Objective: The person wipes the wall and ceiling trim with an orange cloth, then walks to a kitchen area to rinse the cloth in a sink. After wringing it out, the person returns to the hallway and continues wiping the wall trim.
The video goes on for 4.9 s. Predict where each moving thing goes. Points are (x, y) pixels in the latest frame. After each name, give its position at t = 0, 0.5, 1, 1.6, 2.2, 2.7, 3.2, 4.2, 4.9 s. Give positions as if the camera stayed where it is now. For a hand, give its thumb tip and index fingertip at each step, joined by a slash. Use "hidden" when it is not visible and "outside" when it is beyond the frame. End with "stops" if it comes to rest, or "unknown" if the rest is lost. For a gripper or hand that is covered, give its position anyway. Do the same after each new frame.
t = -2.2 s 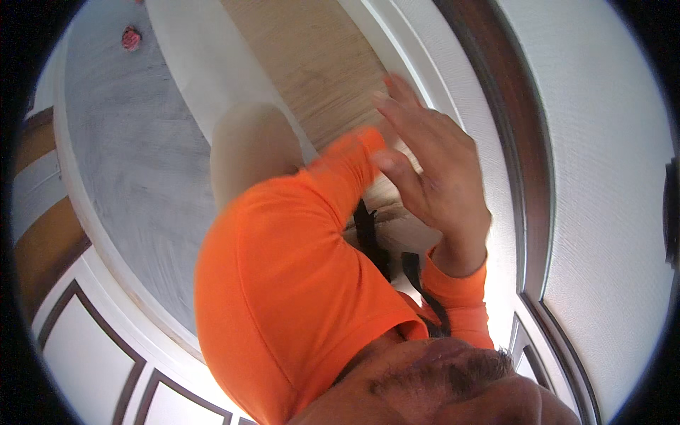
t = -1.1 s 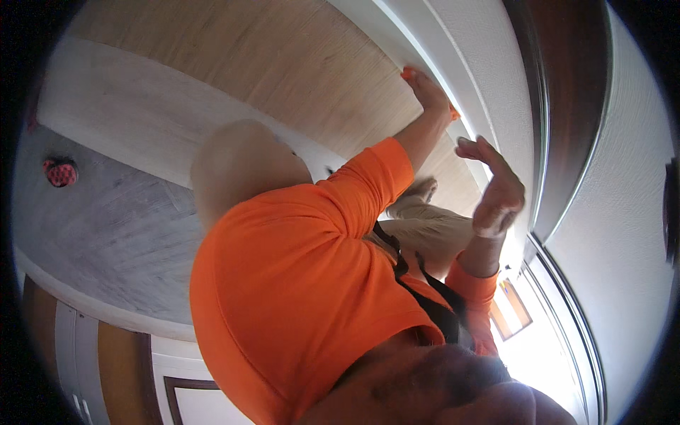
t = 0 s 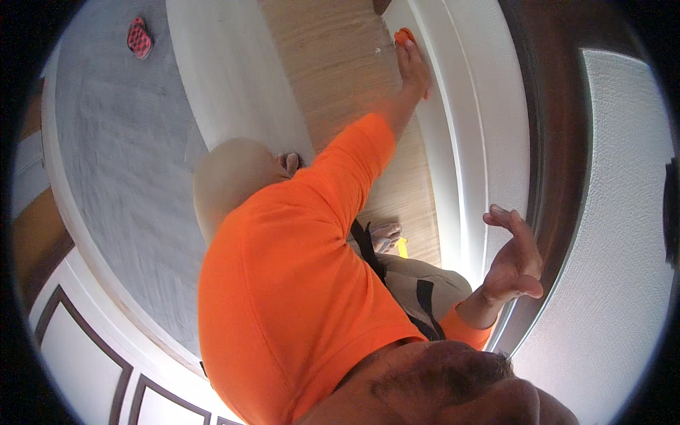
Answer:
orange cloth: (406, 40) (394, 34) outside (415, 20) (385, 16) (415, 46) (451, 92) (461, 116) (448, 66)
left hand: (412, 44)/(411, 36) (389, 18)/(394, 17) (399, 1)/(400, 1) (420, 27)/(422, 25) (392, 30)/(399, 26) (418, 12)/(415, 6) (467, 100)/(436, 69) (471, 118)/(451, 84) (449, 29)/(433, 15)
right hand: (537, 302)/(509, 206) (520, 268)/(490, 181) (504, 276)/(483, 188) (496, 269)/(482, 197) (488, 251)/(468, 186) (485, 270)/(463, 200) (473, 260)/(454, 191) (473, 236)/(456, 184) (458, 233)/(451, 186)

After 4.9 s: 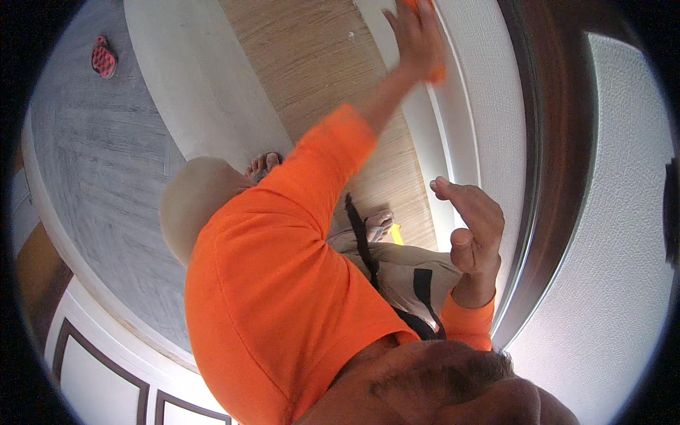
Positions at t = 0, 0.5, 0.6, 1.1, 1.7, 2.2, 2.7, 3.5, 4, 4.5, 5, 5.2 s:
orange cloth: (430, 48) (423, 40) (425, 45) (434, 71) (443, 102) (451, 157) (428, 87) (108, 256) (98, 331) (112, 355) (156, 392) (181, 405)
left hand: (430, 8)/outside outside outside outside (447, 78)/(426, 51) (454, 163)/(445, 124) (428, 59)/(407, 34) (104, 230)/(110, 248) (111, 337)/(105, 324) (121, 364)/(117, 351) (160, 394)/(163, 392) (188, 410)/(196, 408)
right hand: (454, 238)/(443, 184) (455, 240)/(444, 186) (455, 240)/(445, 187) (460, 251)/(444, 192) (449, 292)/(443, 215) (361, 306)/(361, 235) (387, 312)/(382, 238) (370, 401)/(356, 389) (275, 409)/(276, 400) (196, 396)/(193, 389) (178, 389)/(176, 382) (167, 387)/(163, 381)

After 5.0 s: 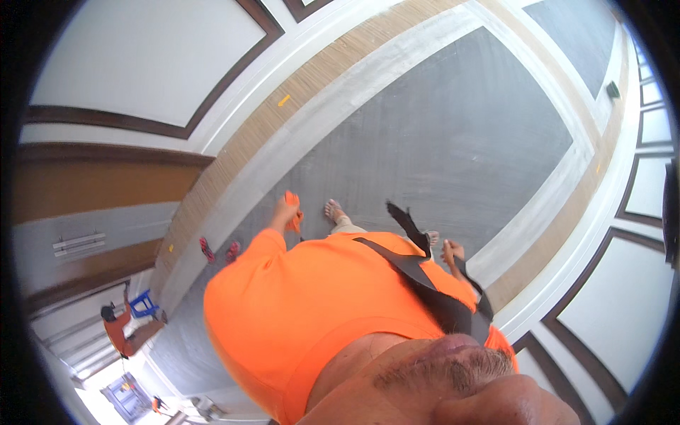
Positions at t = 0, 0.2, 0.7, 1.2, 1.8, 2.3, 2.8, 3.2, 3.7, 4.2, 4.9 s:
orange cloth: (292, 209) (322, 198) (411, 185) (536, 108) (531, 111) (561, 87) (585, 76) (588, 95) (602, 65) (623, 64) (626, 66)
left hand: (297, 208)/(293, 203) (324, 192)/(319, 183) (412, 180)/(412, 181) (536, 111)/(536, 110) (531, 116)/(532, 113) (564, 87)/(563, 89) (587, 81)/(584, 77) (589, 95)/(588, 98) (604, 67)/(603, 68) (624, 67)/(622, 65) (629, 66)/(627, 66)
right hand: (441, 240)/(439, 243) (468, 266)/(464, 271) (511, 254)/(507, 256) (550, 239)/(544, 243) (587, 210)/(582, 213) (601, 166)/(599, 170) (608, 153)/(606, 157) (622, 130)/(620, 134) (622, 119)/(621, 122) (626, 92)/(624, 94) (628, 65)/(623, 64)

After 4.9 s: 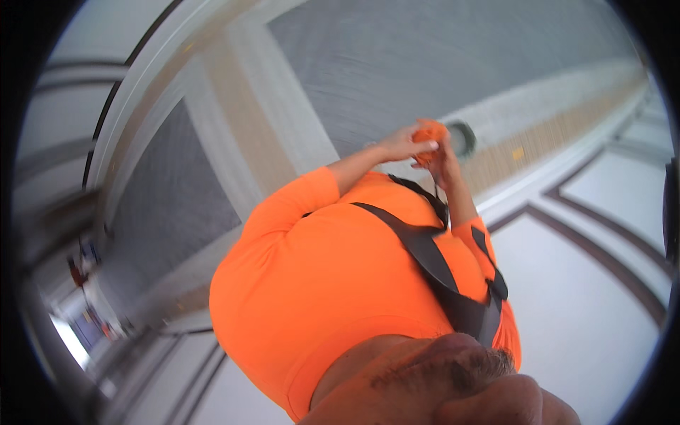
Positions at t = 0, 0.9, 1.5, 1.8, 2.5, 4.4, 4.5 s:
orange cloth: (429, 138) (464, 160) (449, 147) stops
left hand: (433, 143)/(438, 136) (401, 135)/(393, 128) (385, 148)/(379, 147) (383, 143)/(377, 143) (388, 136)/(382, 136) (443, 151)/(444, 150) (443, 151)/(444, 150)
right hand: (449, 134)/(424, 129) (468, 153)/(467, 157) (450, 151)/(460, 150) (443, 152)/(447, 150) (446, 149)/(449, 148) (448, 152)/(449, 154) (447, 152)/(448, 154)

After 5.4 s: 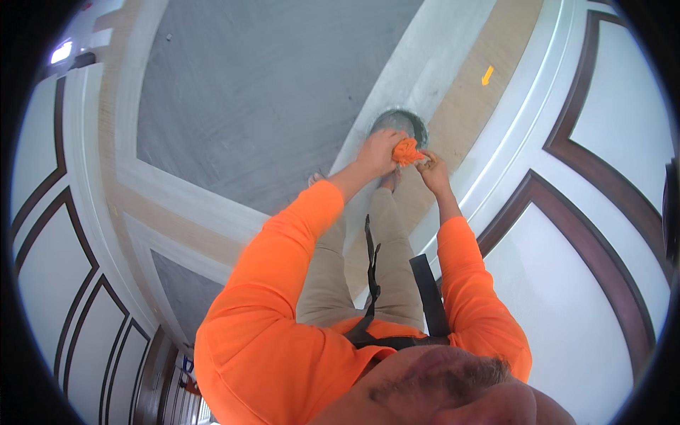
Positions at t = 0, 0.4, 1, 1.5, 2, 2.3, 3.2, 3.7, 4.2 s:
orange cloth: (407, 152) (265, 155) (149, 124) outside hidden hidden hidden hidden hidden
left hand: (400, 158)/(406, 135) (285, 159)/(273, 141) (139, 109)/(146, 112) outside unknown
right hand: (412, 166)/(418, 151) (440, 182)/(452, 169) (447, 107)/(455, 108) unknown

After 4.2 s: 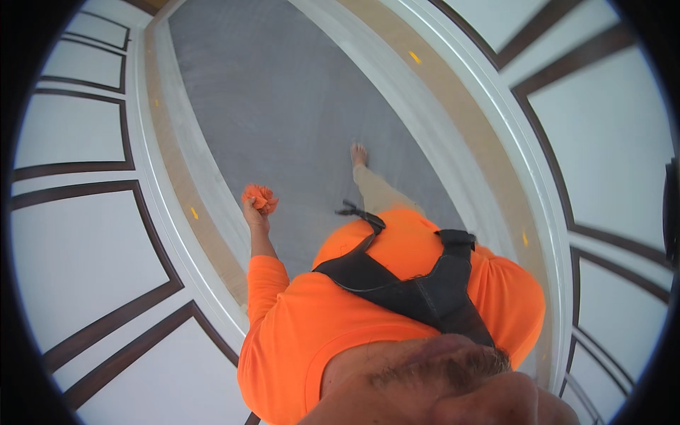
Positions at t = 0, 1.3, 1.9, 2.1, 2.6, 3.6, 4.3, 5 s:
orange cloth: (260, 199) (199, 34) outside outside outside outside outside outside
left hand: (253, 196)/(258, 189) (196, 30)/(198, 35) outside outside outside outside outside outside
right hand: (456, 234)/(458, 236) (314, 5)/(319, 6) outside outside outside outside outside outside

